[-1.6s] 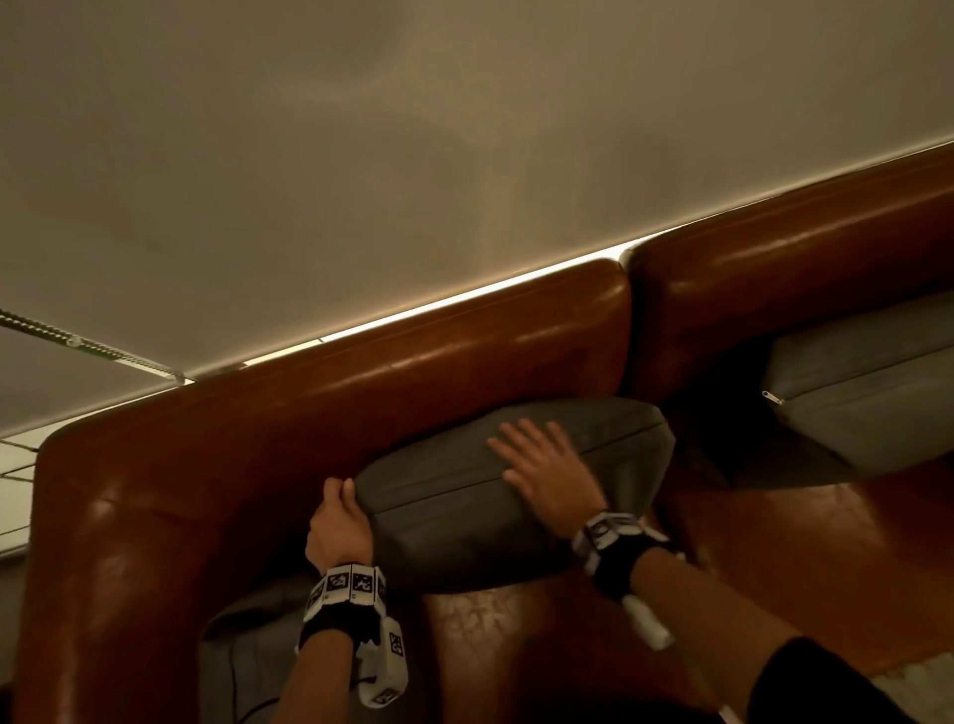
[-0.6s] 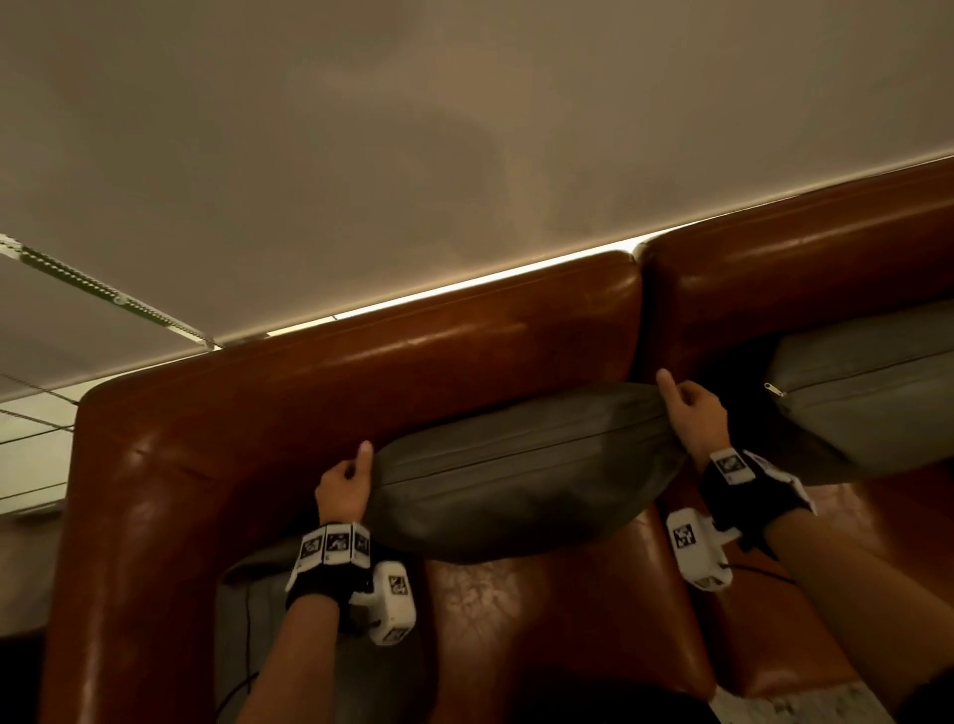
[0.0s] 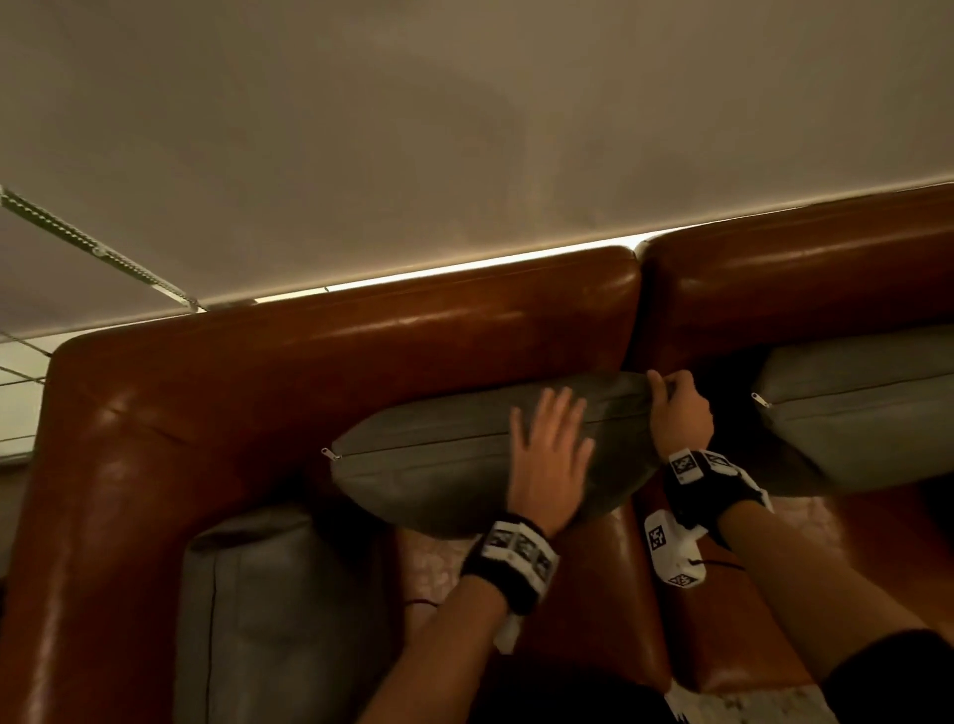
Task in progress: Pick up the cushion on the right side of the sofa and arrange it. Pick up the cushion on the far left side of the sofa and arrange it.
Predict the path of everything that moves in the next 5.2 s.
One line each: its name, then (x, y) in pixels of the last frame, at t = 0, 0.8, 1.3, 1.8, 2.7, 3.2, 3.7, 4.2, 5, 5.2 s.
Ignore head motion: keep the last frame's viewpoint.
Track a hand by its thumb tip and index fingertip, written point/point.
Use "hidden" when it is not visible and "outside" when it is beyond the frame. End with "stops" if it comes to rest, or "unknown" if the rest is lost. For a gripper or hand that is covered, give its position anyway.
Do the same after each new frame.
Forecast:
gray zippered cushion: (492, 454) (507, 456) (517, 450) (561, 414) stops
gray zippered cushion: (280, 620) (280, 620) (280, 620) (270, 657) outside outside outside (301, 721) (335, 711) (351, 713)
left hand: (590, 436)/(581, 404) (337, 451)/(345, 484) (321, 527)/(329, 522) outside outside outside outside outside outside outside
right hand: (653, 372)/(664, 389) (675, 410)/(679, 435) (667, 397)/(685, 396) (290, 555)/(281, 519) outside/(377, 699) (347, 692)/(357, 685) outside (392, 693)/(387, 656) (468, 640)/(465, 635) (459, 617)/(469, 633)

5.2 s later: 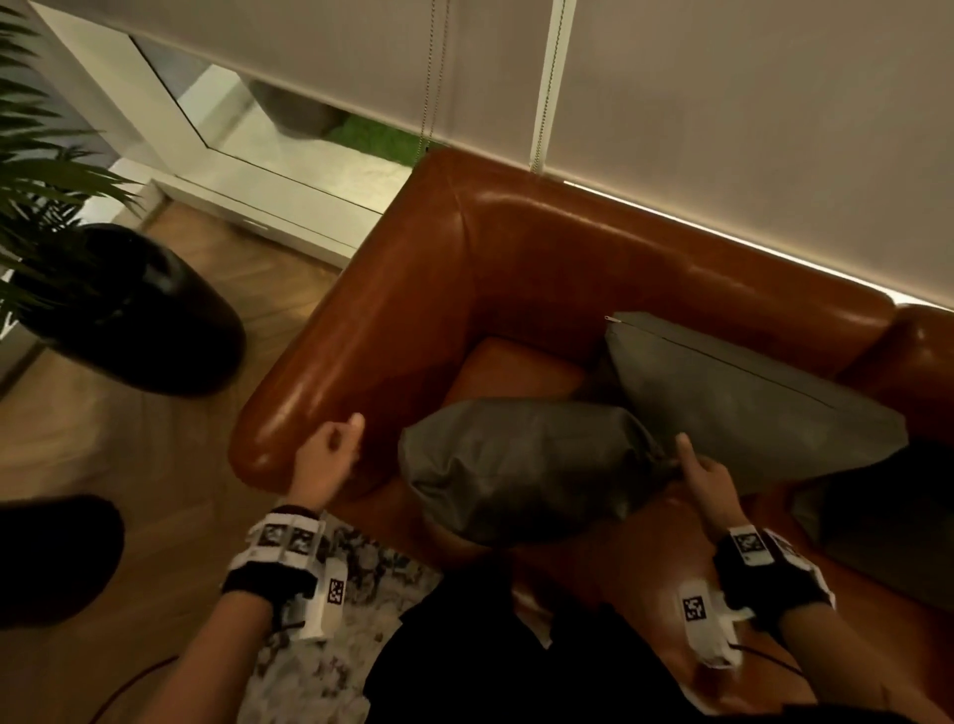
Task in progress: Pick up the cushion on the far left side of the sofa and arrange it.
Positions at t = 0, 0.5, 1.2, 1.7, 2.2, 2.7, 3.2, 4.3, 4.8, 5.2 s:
gray zippered cushion: (534, 469) (510, 466) (477, 478) (484, 482) (454, 491) (422, 541) (406, 504) (471, 491) (451, 489) (482, 479)
left hand: (357, 413)/(363, 436) (366, 432)/(359, 443) (360, 457)/(340, 470) (347, 455)/(352, 482) (277, 494)/(282, 530) (444, 441)/(424, 473) (236, 567)/(258, 598) (369, 494)/(380, 483) (360, 528)/(355, 509) (342, 540)/(354, 537)
right hand: (672, 441)/(661, 462) (638, 425)/(617, 439) (599, 417)/(606, 439) (618, 426)/(620, 457) (606, 425)/(604, 439) (467, 505)/(469, 412) (470, 408)/(463, 401) (589, 444)/(584, 441) (539, 416)/(562, 434) (597, 424)/(604, 419)

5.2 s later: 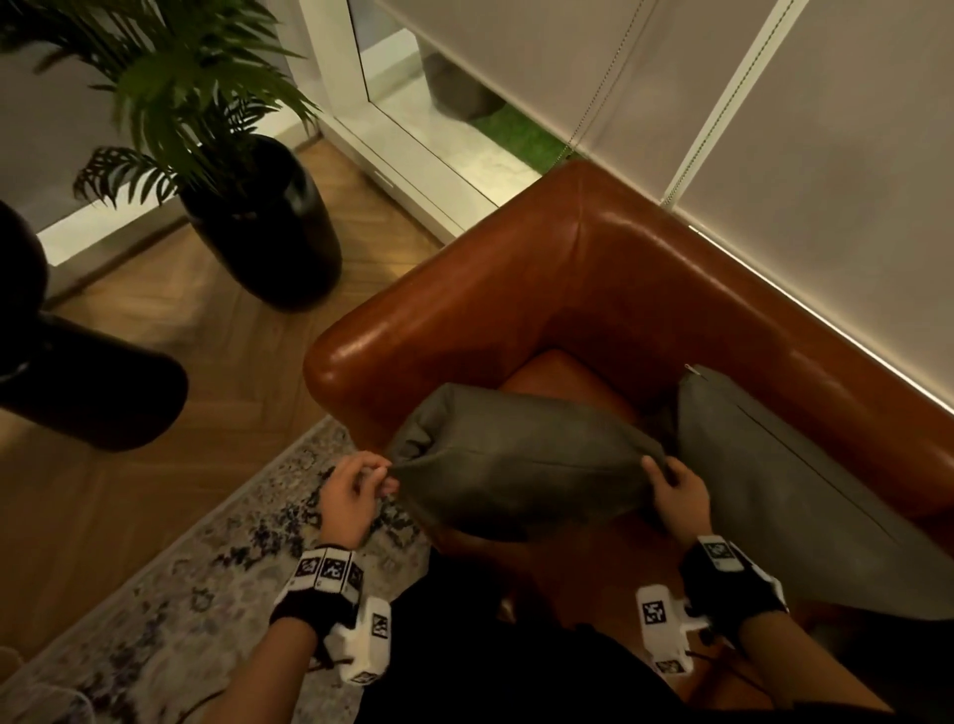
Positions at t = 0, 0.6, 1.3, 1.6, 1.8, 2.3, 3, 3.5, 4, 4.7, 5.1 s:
gray zippered cushion: (519, 461) (520, 475) (496, 468) (503, 473) (492, 469) (487, 448) (545, 341) (527, 366) (527, 347) (530, 358) (514, 380)
left hand: (375, 466)/(387, 467) (394, 443)/(403, 440) (359, 426)/(357, 431) (380, 443)/(369, 467) (347, 434)/(363, 467) (364, 415)/(369, 430) (425, 413)/(446, 438) (423, 394)/(425, 400) (481, 389)/(464, 326) (513, 372)/(490, 341) (507, 406)/(479, 364)
right hand: (642, 458)/(649, 458) (639, 485)/(647, 482) (617, 444)/(643, 458) (622, 437)/(634, 463) (610, 427)/(626, 455) (606, 405)/(608, 415) (446, 382)/(460, 384) (565, 421)/(570, 363) (552, 387)/(535, 344) (567, 377)/(542, 319) (543, 367)/(515, 336)

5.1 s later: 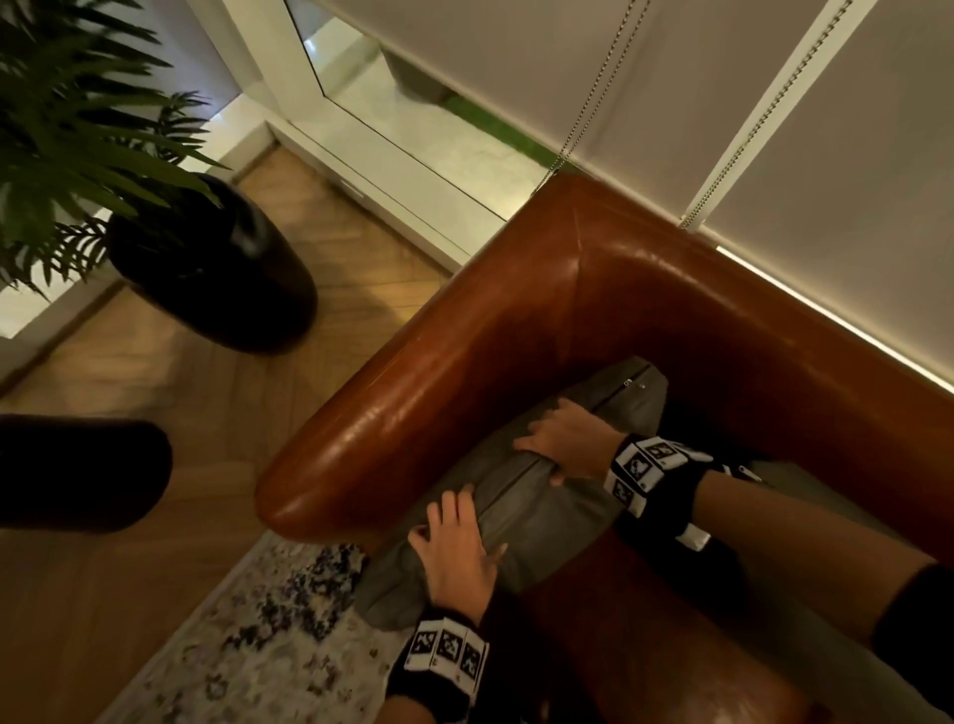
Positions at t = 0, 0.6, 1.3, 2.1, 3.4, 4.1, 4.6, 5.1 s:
gray zippered cushion: (514, 500) (523, 498) (524, 490) (532, 495) (546, 484) (542, 492) (540, 481) (541, 484)
left hand: (508, 540)/(467, 481) (387, 560)/(395, 577) (358, 552)/(376, 562) (390, 542)/(398, 562) (548, 503)/(528, 464) (408, 581)/(419, 588) (392, 565)/(416, 574) (399, 571)/(398, 574)
right hand: (549, 476)/(510, 434) (607, 370)/(615, 380) (620, 323)/(638, 363) (596, 401)/(591, 382) (654, 368)/(660, 369) (664, 357)/(664, 370) (651, 343)/(653, 364) (649, 352)/(659, 372)

